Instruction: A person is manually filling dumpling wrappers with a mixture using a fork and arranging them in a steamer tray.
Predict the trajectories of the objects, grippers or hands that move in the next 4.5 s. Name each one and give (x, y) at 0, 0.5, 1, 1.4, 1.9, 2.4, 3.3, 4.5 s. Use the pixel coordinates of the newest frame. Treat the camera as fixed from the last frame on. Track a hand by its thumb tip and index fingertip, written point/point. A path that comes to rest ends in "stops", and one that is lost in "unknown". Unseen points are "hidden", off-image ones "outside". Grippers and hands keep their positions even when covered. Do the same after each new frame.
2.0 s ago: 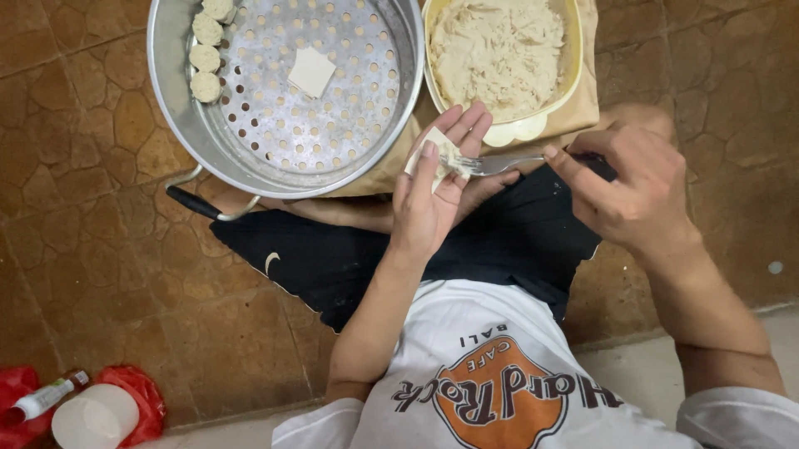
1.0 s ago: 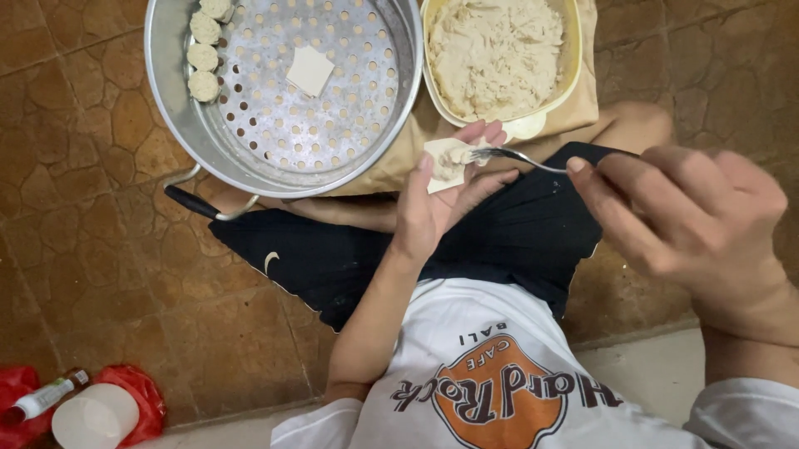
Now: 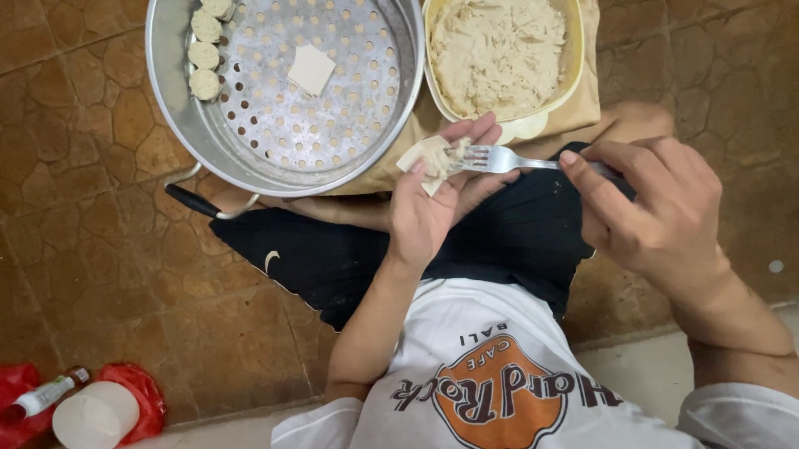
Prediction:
metal fork: (531, 162) (538, 159) (514, 157) (555, 108) (607, 93) (634, 97) (620, 97) (619, 84)
square dumpling wrapper with filling: (432, 162) (432, 160) (435, 157) (428, 142) (439, 125) stops
left hand: (428, 165)/(469, 123) (433, 156)/(465, 131) (432, 153)/(462, 119) (431, 134)/(442, 102) (421, 106)/(459, 90) stops
right hand: (585, 164)/(568, 152) (598, 151)/(576, 149) (563, 168)/(552, 151) (596, 130)/(583, 112) (652, 115)/(628, 87) (680, 116)/(659, 94) (663, 115)/(636, 95) (689, 72)/(659, 74)

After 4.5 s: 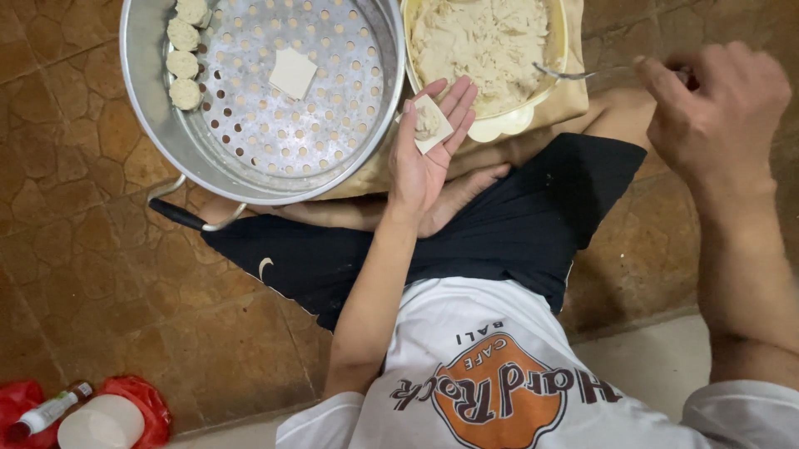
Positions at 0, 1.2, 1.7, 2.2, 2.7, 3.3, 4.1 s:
metal fork: (605, 71) (634, 70) (617, 78) (632, 83) (612, 76) (631, 80) (588, 85)
right hand: (676, 55)/(646, 59) (706, 80)/(667, 63) (659, 74)/(644, 65) (702, 90)/(665, 76) (653, 71)/(643, 63) (689, 86)/(665, 71) (646, 91)/(620, 75)

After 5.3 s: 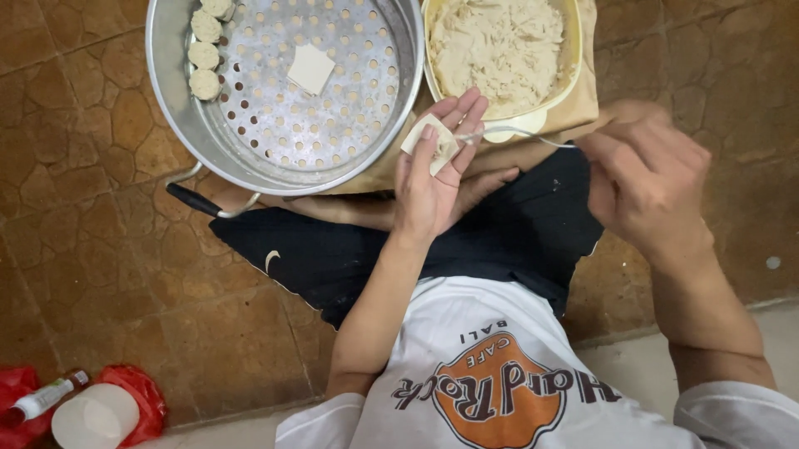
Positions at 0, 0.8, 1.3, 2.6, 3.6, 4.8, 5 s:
metal fork: (537, 137) (533, 151) (536, 146) (523, 170) (517, 173) (523, 165) (511, 171)
square dumpling wrapper with filling: (432, 145) (433, 151) (438, 157) (433, 156) (426, 159) stops
left hand: (435, 132)/(457, 101) (427, 132)/(458, 106) (435, 140)/(460, 102) (428, 142)/(455, 100) (421, 146)/(447, 103) (403, 139)/(451, 110) (418, 143)/(452, 112)
right hand: (592, 140)/(585, 141) (583, 158)/(545, 138) (593, 159)/(552, 140) (586, 163)/(536, 155) (578, 179)/(532, 161) (582, 178)/(538, 156) (571, 177)/(528, 159)

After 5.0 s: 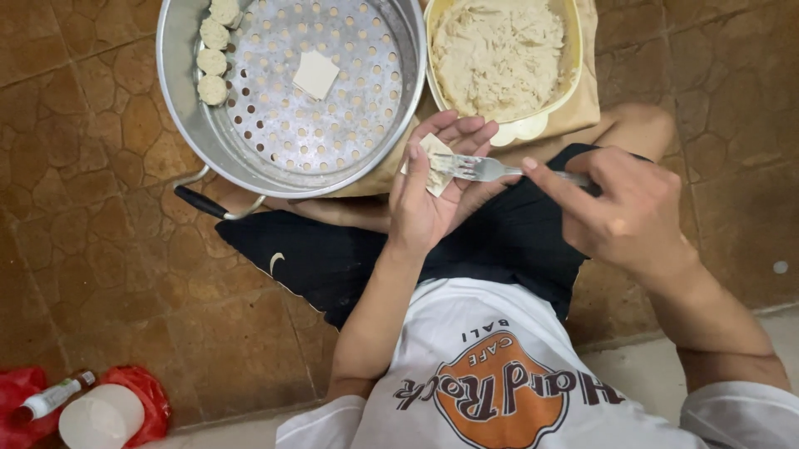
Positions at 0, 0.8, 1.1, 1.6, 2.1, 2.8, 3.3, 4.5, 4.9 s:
metal fork: (512, 171) (502, 176) (503, 178) (501, 186) (509, 182) stops
square dumpling wrapper with filling: (432, 163) (425, 167) (416, 169) (419, 177) (426, 174) stops
left hand: (419, 144)/(453, 112) (408, 131)/(434, 113) (398, 140)/(411, 117) (415, 147)/(429, 106) (416, 148)/(449, 104) (407, 134)/(436, 94) (423, 153)/(427, 114) (431, 148)/(445, 123) (429, 152)/(435, 123)
right hand: (572, 177)/(529, 159) (554, 178)/(515, 164) (563, 186)/(518, 167) (555, 181)/(508, 172) (569, 174)/(524, 167) (560, 187)/(521, 173) (573, 191)/(529, 172) (567, 182)/(521, 174) (566, 184)/(523, 172)

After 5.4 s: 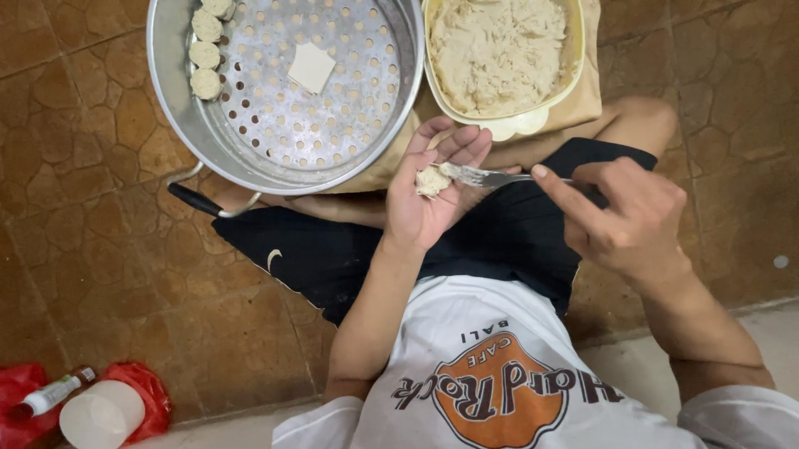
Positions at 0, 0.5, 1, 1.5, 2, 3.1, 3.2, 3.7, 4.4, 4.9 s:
metal fork: (519, 177) (523, 174) (521, 177) (596, 89) (578, 94) (559, 96) (558, 96) (551, 91) (555, 100) (581, 93)
square dumpling wrapper with filling: (432, 181) (431, 185) (429, 174) (424, 171) (427, 160) (432, 147) stops
left hand: (433, 154)/(445, 122) (435, 159)/(441, 109) (422, 143)/(439, 115) (425, 138)/(439, 103) (408, 115)/(437, 108) (416, 108)/(446, 87) (417, 108)/(446, 87) (417, 107)/(446, 87) (421, 113)/(439, 86) (423, 115)/(446, 87)
right hand: (577, 181)/(539, 165) (581, 186)/(545, 166) (580, 185)/(542, 165) (656, 99)/(655, 112) (599, 80)/(628, 86) (586, 101)/(587, 97) (585, 99)/(586, 97) (577, 98)/(577, 97) (580, 106)/(580, 108) (613, 86)/(620, 94)

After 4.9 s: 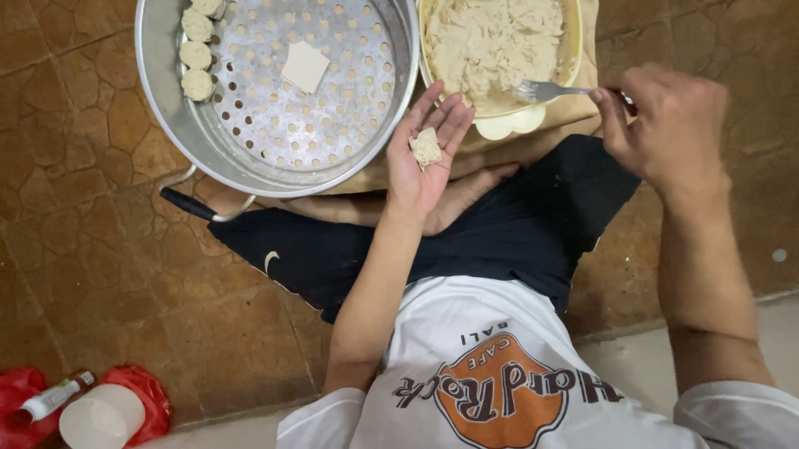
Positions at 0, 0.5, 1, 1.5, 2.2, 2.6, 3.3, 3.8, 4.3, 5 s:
metal fork: (574, 90) (570, 80) (555, 86) (556, 83) (510, 155) (486, 167) (491, 180) (493, 179) (493, 181) (495, 186)
square dumpling wrapper with filling: (424, 147) (425, 148) (425, 148) (428, 149) (429, 156) (428, 162) (422, 169) stops
left hand: (416, 115)/(439, 86) (414, 115)/(440, 86) (412, 116)/(437, 87) (417, 116)/(442, 89) (427, 130)/(438, 90) (424, 135)/(430, 96) (413, 140)/(406, 109) (410, 135)/(440, 94) (421, 135)/(424, 90) (424, 144)/(419, 103)
right hand: (606, 83)/(613, 91) (591, 78)/(607, 86) (577, 86)/(581, 90) (578, 88)/(582, 88) (549, 172)/(537, 164) (522, 173)/(502, 177) (517, 182)/(507, 180) (530, 182)/(519, 176) (526, 179)/(512, 180) (529, 185)/(514, 183)

